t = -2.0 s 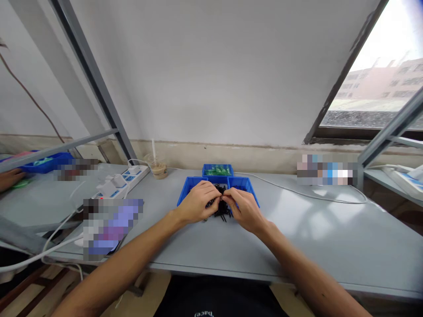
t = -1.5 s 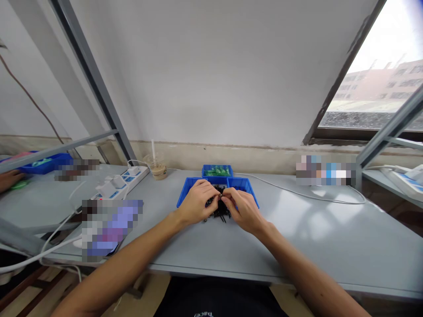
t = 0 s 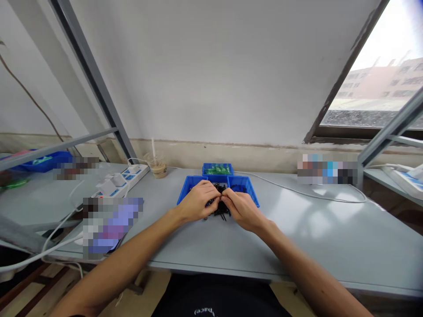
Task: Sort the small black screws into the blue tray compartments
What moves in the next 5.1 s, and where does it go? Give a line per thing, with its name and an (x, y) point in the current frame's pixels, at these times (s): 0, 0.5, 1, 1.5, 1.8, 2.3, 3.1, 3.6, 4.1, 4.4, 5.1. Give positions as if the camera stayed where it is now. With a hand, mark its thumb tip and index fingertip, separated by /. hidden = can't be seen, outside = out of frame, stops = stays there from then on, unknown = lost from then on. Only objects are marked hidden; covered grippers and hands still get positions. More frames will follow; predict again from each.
right hand: (224, 197)/(224, 203) (224, 196)/(222, 197) (224, 197)/(223, 203) (224, 197)/(227, 206) (224, 196)/(221, 197) (225, 196)/(225, 203) (224, 195)/(221, 197) (224, 195)/(225, 204) (224, 195)/(222, 198) (224, 194)/(221, 195) (225, 196)/(226, 204)

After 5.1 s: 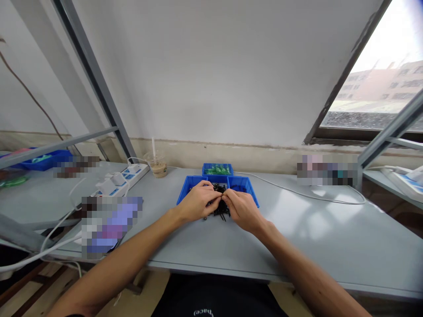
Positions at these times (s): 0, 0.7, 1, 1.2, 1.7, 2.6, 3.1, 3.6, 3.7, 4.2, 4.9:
small black screw: (222, 195) (225, 194) (249, 183) hidden hidden hidden hidden hidden hidden hidden hidden
small black screw: hidden hidden hidden hidden hidden (211, 204) (221, 192) (220, 193) (220, 193) (220, 195) (222, 196)
left hand: (221, 199)/(222, 201) (219, 195)/(220, 197) (204, 177)/(204, 179) (196, 178)/(196, 180) (202, 181)/(204, 179) (214, 192)/(224, 188) (219, 195)/(221, 195) (219, 195)/(221, 196) (219, 196)/(221, 197) (219, 197)/(222, 198) (220, 199)/(222, 201)
right hand: (225, 196)/(225, 204) (230, 192)/(232, 203) (252, 182)/(247, 190) (230, 192)/(232, 203) (206, 219)/(208, 220) (219, 205)/(209, 211) (226, 194)/(219, 196) (225, 193)/(220, 194) (225, 194)/(220, 195) (224, 195)/(220, 196) (224, 196)/(225, 206)

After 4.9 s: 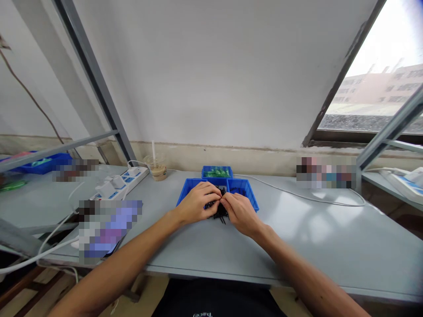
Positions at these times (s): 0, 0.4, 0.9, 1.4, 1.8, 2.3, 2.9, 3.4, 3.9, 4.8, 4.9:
left hand: (219, 201)/(221, 203) (217, 197)/(218, 199) (218, 199)/(220, 200) (220, 200)/(221, 202) (218, 198)/(220, 200) (218, 198)/(220, 199) (218, 199)/(221, 200) (219, 200)/(219, 203) (220, 200)/(220, 202) (195, 181)/(193, 182) (194, 183)/(193, 183)
right hand: (223, 199)/(224, 209) (223, 198)/(219, 199) (222, 199)/(218, 201) (223, 199)/(223, 207) (222, 198)/(221, 204) (222, 198)/(218, 198) (223, 198)/(217, 199) (223, 199)/(218, 202) (223, 199)/(220, 203) (220, 200)/(218, 204) (217, 204)/(215, 207)

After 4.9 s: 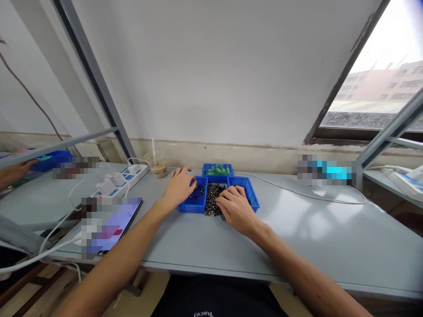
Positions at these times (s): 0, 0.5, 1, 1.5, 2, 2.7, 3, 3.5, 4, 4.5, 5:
left hand: (195, 181)/(194, 181) (206, 181)/(207, 180) (221, 198)/(219, 194) (222, 199)/(220, 195) (219, 193)/(221, 193) (218, 194)/(222, 193) (219, 194)/(221, 192) (219, 196)/(221, 194) stops
right hand: (218, 202)/(216, 205) (219, 211)/(214, 213) (223, 194)/(220, 198) (223, 195)/(221, 199) (224, 194)/(220, 194) (225, 193)/(220, 195) (225, 193)/(221, 195) (224, 193)/(222, 195) (224, 194)/(222, 197) (223, 196)/(222, 202) (224, 195)/(220, 197)

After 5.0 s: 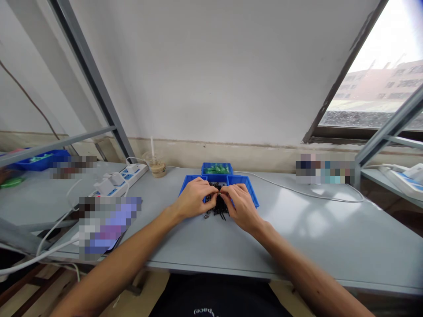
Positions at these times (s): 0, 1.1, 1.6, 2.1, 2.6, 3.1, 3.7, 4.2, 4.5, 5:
right hand: (223, 194)/(220, 196) (222, 194)/(223, 202) (223, 195)/(218, 197) (222, 194)/(225, 205) (223, 195)/(219, 197) (223, 194)/(221, 198) (222, 195)/(219, 201) (222, 195)/(218, 196) (222, 196)/(220, 202) (222, 195)/(222, 202)

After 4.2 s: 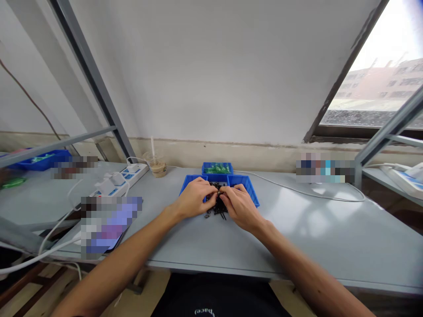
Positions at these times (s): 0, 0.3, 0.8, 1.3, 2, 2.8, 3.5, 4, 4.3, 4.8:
left hand: (217, 195)/(216, 199) (218, 197)/(217, 201) (218, 197)/(218, 200) (219, 198)/(218, 202) (218, 197)/(217, 202) (219, 197)/(217, 201) (199, 177)/(200, 175) (208, 184)/(213, 181) (210, 186)/(215, 184) (214, 192)/(220, 191)
right hand: (223, 195)/(219, 196) (222, 195)/(221, 202) (222, 195)/(223, 202) (223, 195)/(224, 204) (223, 195)/(221, 201) (223, 195)/(227, 205) (215, 204)/(215, 209) (206, 220)/(211, 220) (208, 219)/(210, 222) (215, 206)/(210, 208)

